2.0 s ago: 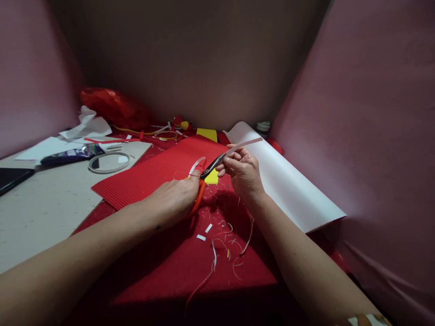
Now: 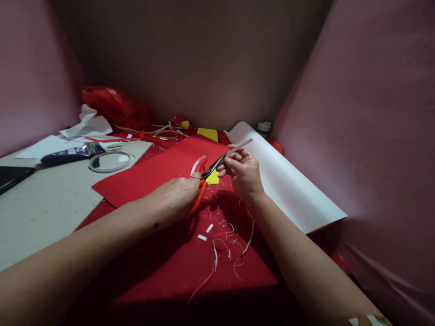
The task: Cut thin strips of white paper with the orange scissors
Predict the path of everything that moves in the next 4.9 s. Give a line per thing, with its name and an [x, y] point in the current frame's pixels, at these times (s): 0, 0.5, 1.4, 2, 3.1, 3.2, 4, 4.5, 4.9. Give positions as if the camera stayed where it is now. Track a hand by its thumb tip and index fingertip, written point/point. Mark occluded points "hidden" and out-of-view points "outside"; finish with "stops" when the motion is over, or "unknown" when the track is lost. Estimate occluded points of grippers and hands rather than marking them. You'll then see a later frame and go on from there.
orange-handled scissors: [204, 177] [167, 146] [190, 146] [179, 140] [167, 135] [167, 134] [178, 143] [185, 150] [190, 169]
long thin white paper strip: [217, 162] [220, 163] [222, 152] [221, 147] [216, 146] [216, 146] [220, 154] [220, 158] [215, 160]
left hand: [203, 199]/[199, 181] [181, 160]/[182, 153] [199, 165]/[196, 148] [184, 157]/[181, 138] [179, 152]/[173, 132] [179, 152]/[173, 132] [186, 161]/[182, 139] [176, 162]/[184, 138] [180, 179]/[185, 164]
right hand: [225, 158]/[232, 149] [229, 157]/[235, 149] [245, 147]/[241, 149] [252, 147]/[246, 147] [251, 146]/[249, 148] [251, 146]/[249, 148] [224, 156]/[223, 154] [219, 160]/[219, 161] [219, 160]/[219, 161]

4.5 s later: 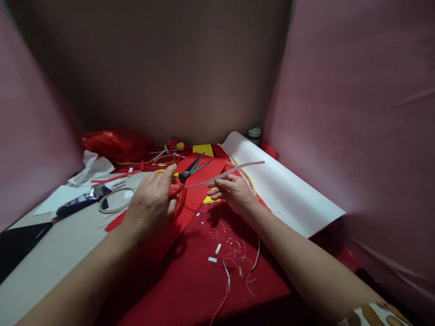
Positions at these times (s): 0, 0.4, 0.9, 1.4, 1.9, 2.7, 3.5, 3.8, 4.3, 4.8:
orange-handled scissors: [183, 178] [191, 194] stops
left hand: [177, 192]/[180, 168] [183, 206]/[186, 189] [181, 204]/[184, 191] [183, 203]/[185, 192] [179, 207]/[184, 188] [179, 206]/[184, 193] [181, 207]/[185, 193] [180, 207]/[184, 196] [182, 208]/[187, 192] [180, 209]/[187, 190]

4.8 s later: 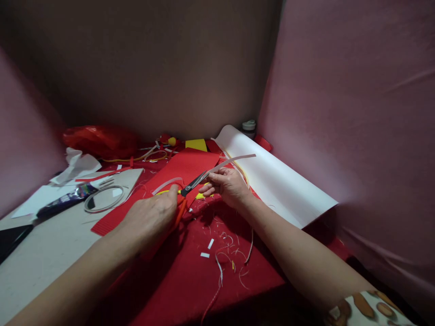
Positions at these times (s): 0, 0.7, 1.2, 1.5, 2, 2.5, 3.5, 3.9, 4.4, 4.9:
left hand: [171, 206]/[178, 187] [173, 207]/[175, 197] unknown
right hand: [206, 174]/[208, 177] [207, 175]/[207, 177] [206, 178]/[206, 178] [205, 179]/[206, 179] [204, 180]/[204, 180] [209, 172]/[210, 175] [206, 177]/[208, 176] [206, 178]/[207, 177] [211, 170]/[216, 172] [209, 173]/[213, 175]

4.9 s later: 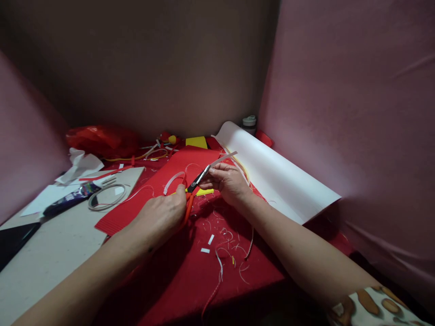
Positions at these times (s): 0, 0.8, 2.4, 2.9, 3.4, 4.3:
orange-handled scissors: [190, 190] [189, 191] hidden [165, 171] [164, 173] [168, 172]
left hand: [184, 199]/[181, 190] [179, 207]/[182, 198] unknown
right hand: [208, 170]/[212, 171] [209, 167]/[213, 169] [213, 166]/[215, 168] [215, 165]/[216, 166] [216, 166]/[219, 166] [208, 171]/[209, 168]

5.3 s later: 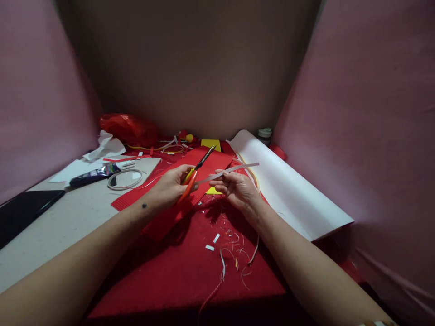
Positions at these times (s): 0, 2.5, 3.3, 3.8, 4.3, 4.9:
orange-handled scissors: [195, 170] [193, 166] [168, 158] [154, 154] [171, 157] [198, 162]
long thin white paper strip: [222, 173] [218, 171] [215, 162] [212, 161] [217, 165] [225, 167]
left hand: [204, 189]/[201, 174] [192, 181]/[193, 161] unknown
right hand: [223, 174]/[218, 172] [232, 166]/[232, 166] [249, 160]/[250, 159] [252, 162]/[255, 160] [247, 162]/[251, 162] [243, 162]/[245, 162]

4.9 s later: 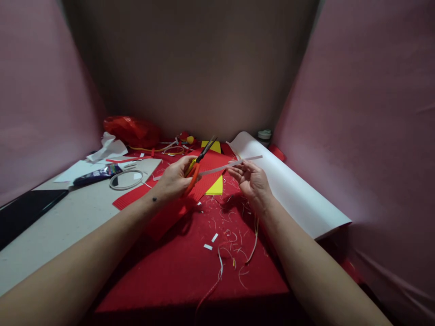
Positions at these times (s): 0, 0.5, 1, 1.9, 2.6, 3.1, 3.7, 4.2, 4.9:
orange-handled scissors: [197, 163] [198, 171] [199, 180] [199, 181] [200, 180] [201, 182] [202, 182] [201, 183] [199, 185]
long thin white paper strip: [224, 168] [222, 168] [212, 172] [209, 176] [211, 175] [211, 175] [211, 175] [210, 177] [209, 178]
right hand: [242, 163]/[243, 162] [230, 167]/[230, 167] [227, 166]/[226, 166] [227, 167]/[228, 167] [224, 170]/[221, 170] [224, 170]/[223, 172] [221, 173]/[219, 174] [220, 174]/[219, 175] [225, 171]/[224, 171]

